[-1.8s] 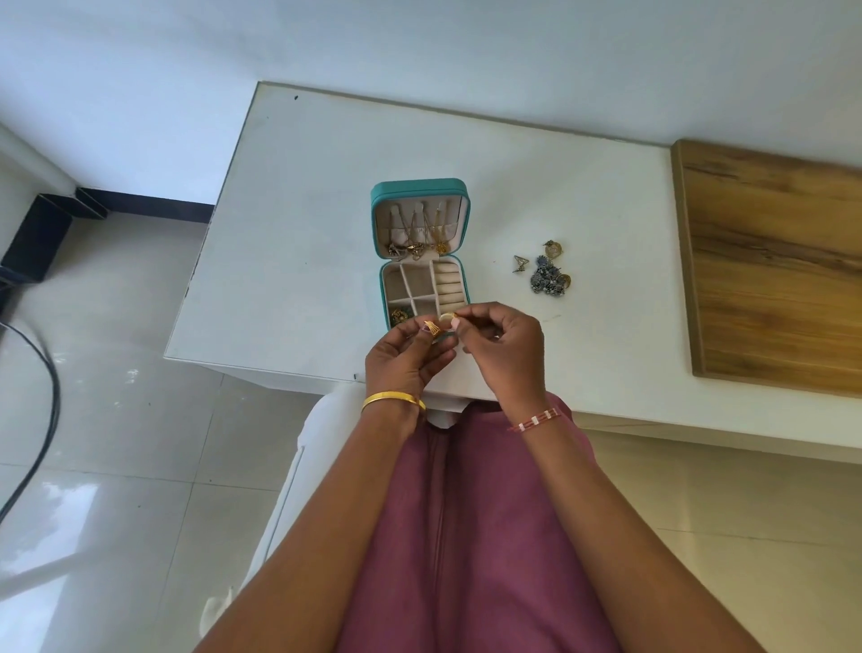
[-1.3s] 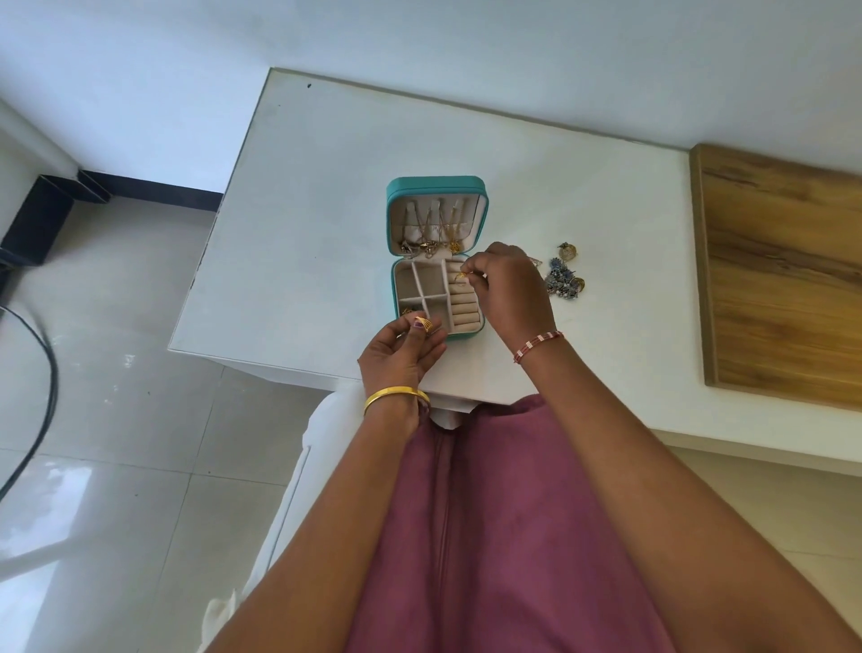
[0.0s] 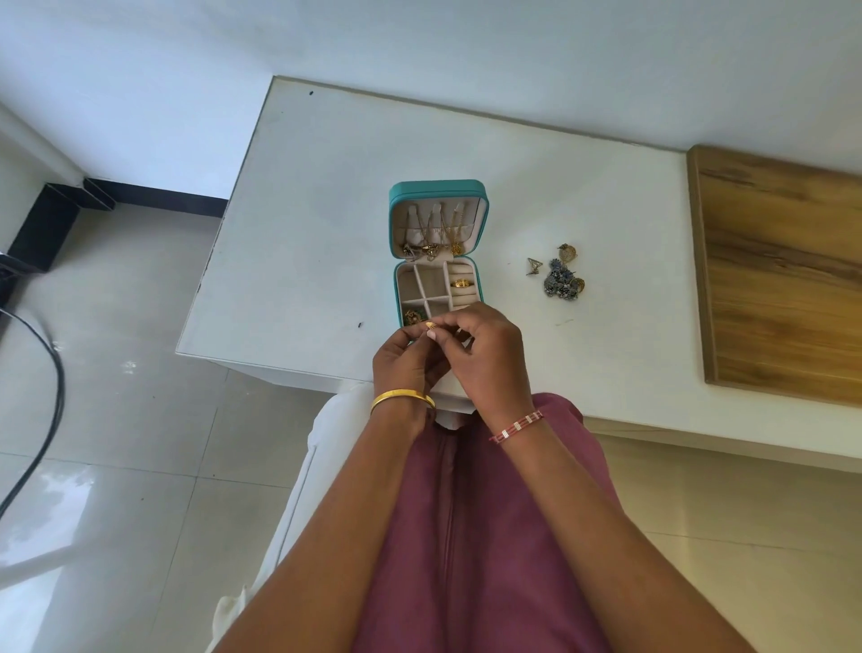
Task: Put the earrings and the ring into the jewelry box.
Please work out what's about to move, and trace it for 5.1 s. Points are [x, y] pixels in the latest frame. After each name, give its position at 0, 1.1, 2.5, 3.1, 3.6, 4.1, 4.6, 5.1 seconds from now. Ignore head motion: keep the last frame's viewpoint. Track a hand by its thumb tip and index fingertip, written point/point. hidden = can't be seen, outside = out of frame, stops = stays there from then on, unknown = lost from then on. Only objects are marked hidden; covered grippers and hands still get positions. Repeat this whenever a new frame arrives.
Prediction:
gold ring: [430, 324] [461, 292] stops
gold ring: [578, 285] hidden [583, 285] [577, 306] [567, 327] [569, 331] [575, 336] [556, 329]
silver dangling earring: hidden hidden hidden [546, 315] [532, 336] [535, 338] [535, 333] [527, 333]
left hand: [437, 332]/[441, 327] [426, 325]/[440, 323] [549, 310]/[566, 311] [523, 328]/[539, 321] [529, 338]/[537, 325] [533, 340]/[536, 338] [507, 333]/[516, 329] [521, 324]/[534, 315]
right hand: [435, 328]/[434, 319] [474, 297]/[473, 294] [580, 285]/[577, 273] [563, 309]/[569, 301] [557, 333]/[557, 313] [562, 333]/[560, 319] [568, 337]/[567, 326] [549, 334]/[552, 318]

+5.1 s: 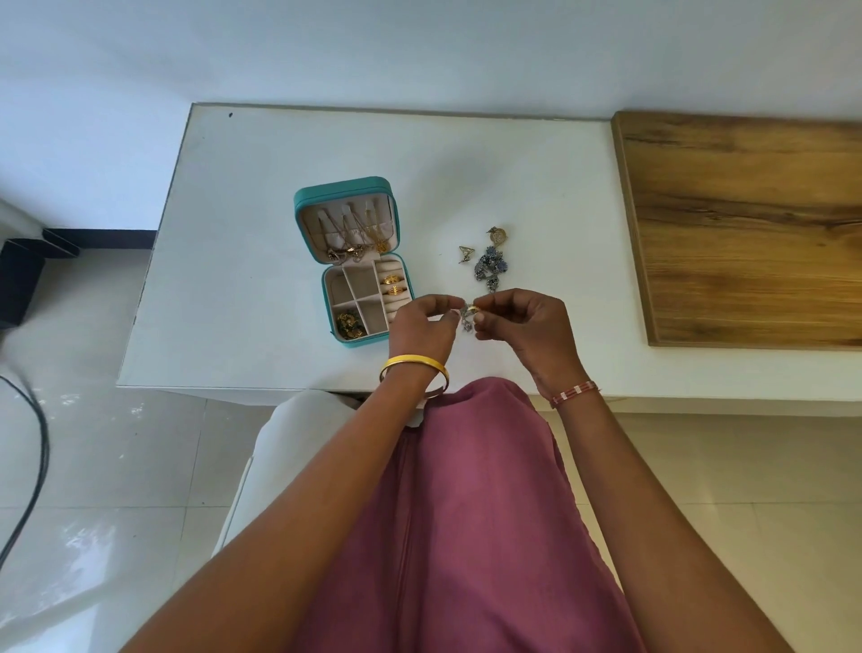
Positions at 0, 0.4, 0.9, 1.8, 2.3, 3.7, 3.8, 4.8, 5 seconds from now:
gold ring: [473, 312] [461, 299] [461, 274] [456, 311] [448, 320] [372, 336] [374, 336] stops
gold ring: [496, 233] [496, 233] [496, 243] [498, 286] [497, 291] [399, 296] stops
triangular gold earring: [497, 238] [497, 238] [498, 245] [509, 302] [492, 313] stops
left hand: [450, 313]/[463, 302] [446, 299]/[452, 291] [449, 278]/[455, 272] [447, 317]/[451, 311] [441, 323]/[443, 317] [364, 338]/[365, 328] [365, 338]/[368, 329] [371, 337]/[370, 328] [372, 337]/[371, 329]
right hand: [476, 319]/[477, 302] [485, 277]/[482, 273] [503, 242]/[495, 235] [509, 307]/[512, 300] [508, 297]/[499, 288] [400, 301]/[399, 302] [401, 301]/[399, 302] [403, 287]/[406, 283] [389, 328]/[388, 324]

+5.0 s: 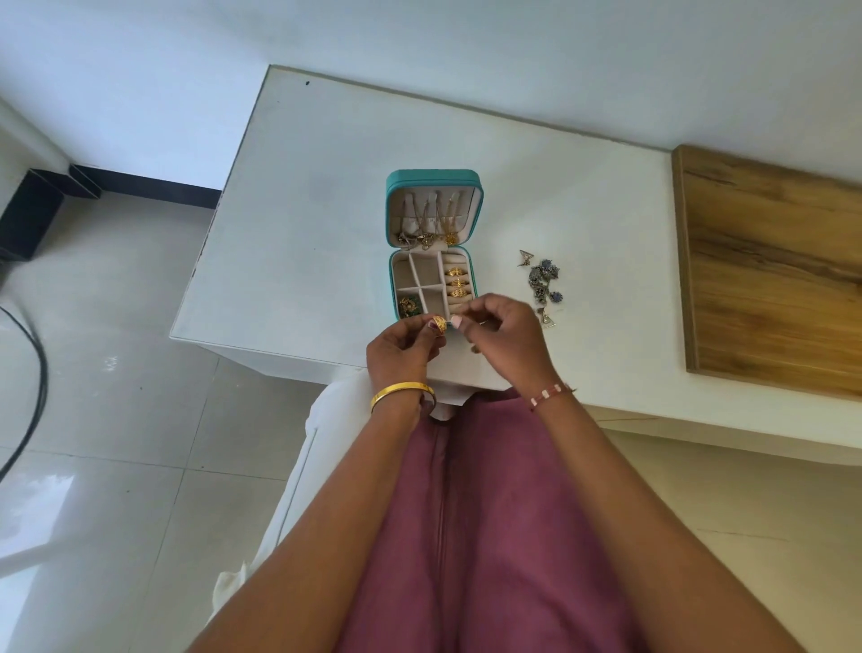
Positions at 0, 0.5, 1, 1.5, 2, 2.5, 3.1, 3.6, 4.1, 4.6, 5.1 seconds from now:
gold ring: [439, 323] [448, 321] [461, 301] stops
silver dangling earring: [521, 321] [521, 321] [521, 321] [521, 321] [521, 321] [521, 321] [499, 319] [490, 337] [493, 346] [491, 344] [484, 335]
silver dangling earring: [555, 296] [555, 296] [555, 296] [555, 296] [555, 296] [555, 296] [555, 296] [555, 296] [555, 296] [551, 301] [519, 302]
left hand: [434, 325]/[433, 317] [438, 325]/[435, 315] [421, 323]/[428, 314] [423, 328]/[430, 315] [434, 331]/[441, 320] [502, 339]/[509, 329] [486, 337]/[486, 329] [488, 336]/[488, 322] [487, 340]/[491, 333] [486, 343]/[484, 330] [481, 340]/[474, 322]
right hand: [454, 319]/[453, 315] [452, 319]/[452, 310] [465, 301]/[465, 290] [474, 330]/[464, 314] [511, 309]/[497, 298] [531, 315]/[530, 294] [507, 320]/[506, 317] [494, 336]/[497, 334] [562, 298]/[563, 280] [554, 303]/[553, 299] [534, 298]/[528, 286]

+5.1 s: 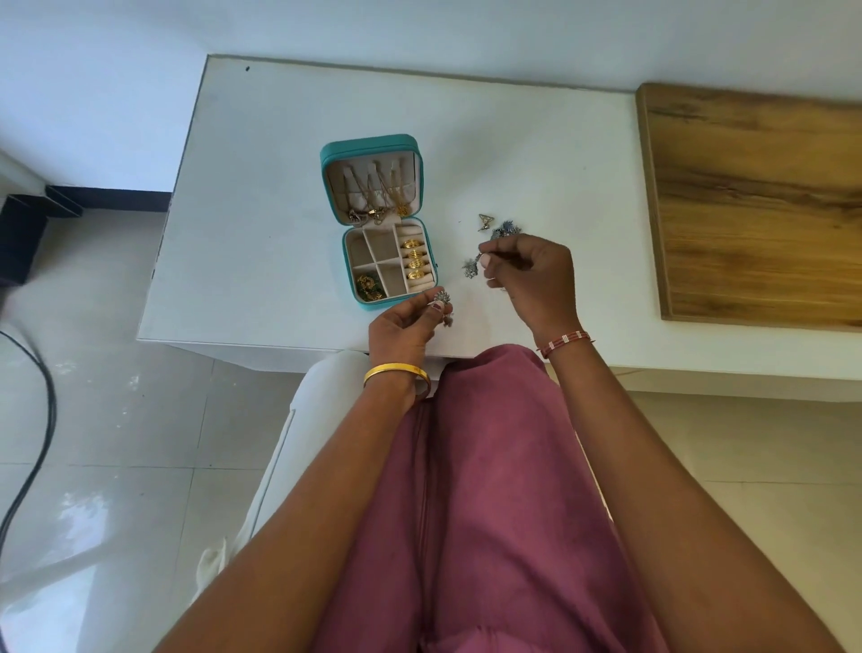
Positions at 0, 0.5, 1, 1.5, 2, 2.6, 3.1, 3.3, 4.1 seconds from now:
silver dangling earring: [443, 303] [382, 296] [351, 268] [358, 284] [377, 289] [397, 252] [393, 277] stops
silver dangling earring: [473, 265] [426, 271] [393, 265] [391, 273] hidden hidden [395, 286] stops
left hand: [438, 308]/[433, 291] [386, 298]/[383, 284] [352, 275]/[349, 257] [356, 289]/[354, 271] [381, 297]/[370, 277] [360, 290]/[364, 280] [354, 290]/[362, 280] [357, 290]/[365, 282] [472, 261]/[484, 252]
right hand: [487, 259]/[481, 248] [441, 265]/[426, 253] [394, 258]/[393, 243] [398, 270]/[400, 268] [377, 289]/[380, 277] [408, 245]/[402, 240] [406, 269]/[404, 267] [404, 274]/[402, 270] [510, 236]/[512, 212]

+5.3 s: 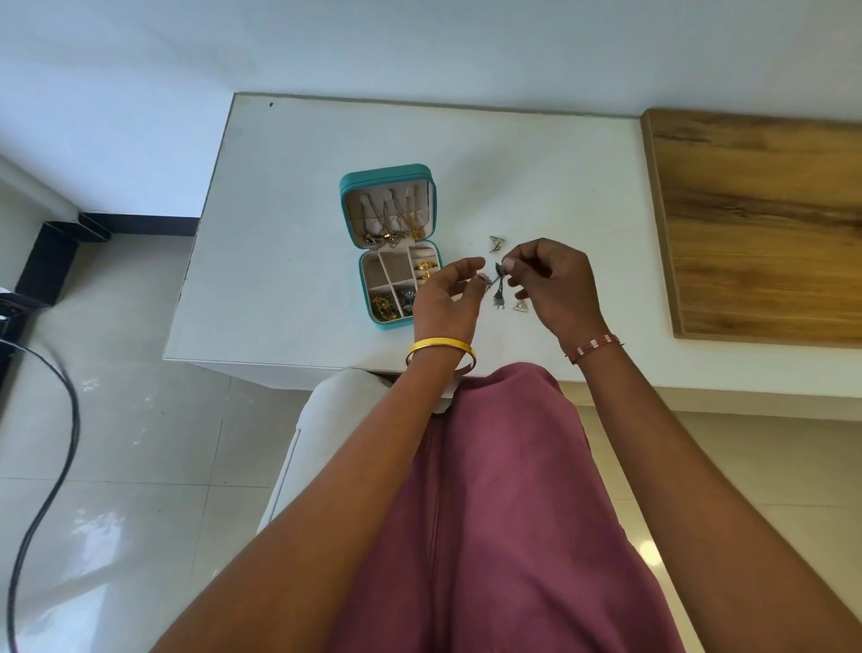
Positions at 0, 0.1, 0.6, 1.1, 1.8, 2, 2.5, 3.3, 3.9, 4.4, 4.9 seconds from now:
silver dangling earring: [497, 287] [489, 288] [470, 305] [440, 318] [396, 303] [369, 264] [363, 262] [398, 309] [394, 260] stops
silver dangling earring: [501, 271] [495, 274] [485, 282] [478, 298] [451, 268] [420, 250] [401, 258] [399, 271] stops
left hand: [477, 274]/[481, 258] [478, 272]/[483, 257] [463, 286]/[468, 285] [437, 314]/[436, 303] [394, 304]/[394, 290] [369, 272]/[368, 259] [361, 270]/[360, 258] [397, 313]/[381, 281] [362, 320]/[372, 303] [397, 321]/[407, 308] [468, 302]/[482, 287]
right hand: [508, 263]/[503, 263] [505, 264]/[498, 264] [500, 269]/[494, 268] [495, 278]/[487, 275] [463, 251]/[458, 248] [432, 227]/[431, 223] [404, 241]/[404, 239] [409, 298]/[402, 294] [404, 245]/[400, 244] [496, 275]/[483, 267] [514, 303]/[515, 296]

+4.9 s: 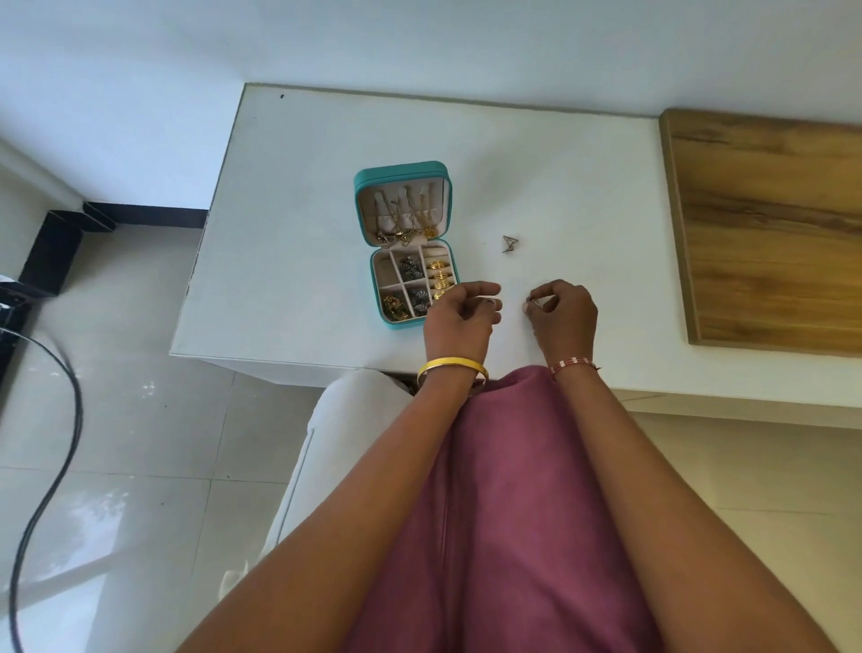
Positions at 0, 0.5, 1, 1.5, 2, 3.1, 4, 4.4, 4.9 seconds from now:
triangular gold earring: [510, 244] [510, 244] [510, 244] [510, 243] [507, 259] [388, 266] [380, 276] stops
triangular gold earring: [528, 304] [498, 308] [479, 286] [462, 294] [454, 297] [376, 315] [384, 318] [390, 268] [385, 278]
left hand: [482, 304]/[497, 290] [483, 304]/[488, 289] [469, 287]/[475, 276] [460, 283]/[458, 274] [454, 288]/[450, 274] [376, 312]/[377, 301] [379, 311]/[384, 307] [372, 310]/[382, 299] [365, 313]/[373, 300]
right hand: [526, 306]/[528, 298] [504, 296]/[510, 293] [485, 285]/[483, 278] [513, 243]/[513, 226] [515, 258]/[508, 251] [388, 262]/[388, 254] [393, 304]/[388, 295] [395, 256]/[396, 257] [472, 281]/[473, 271]

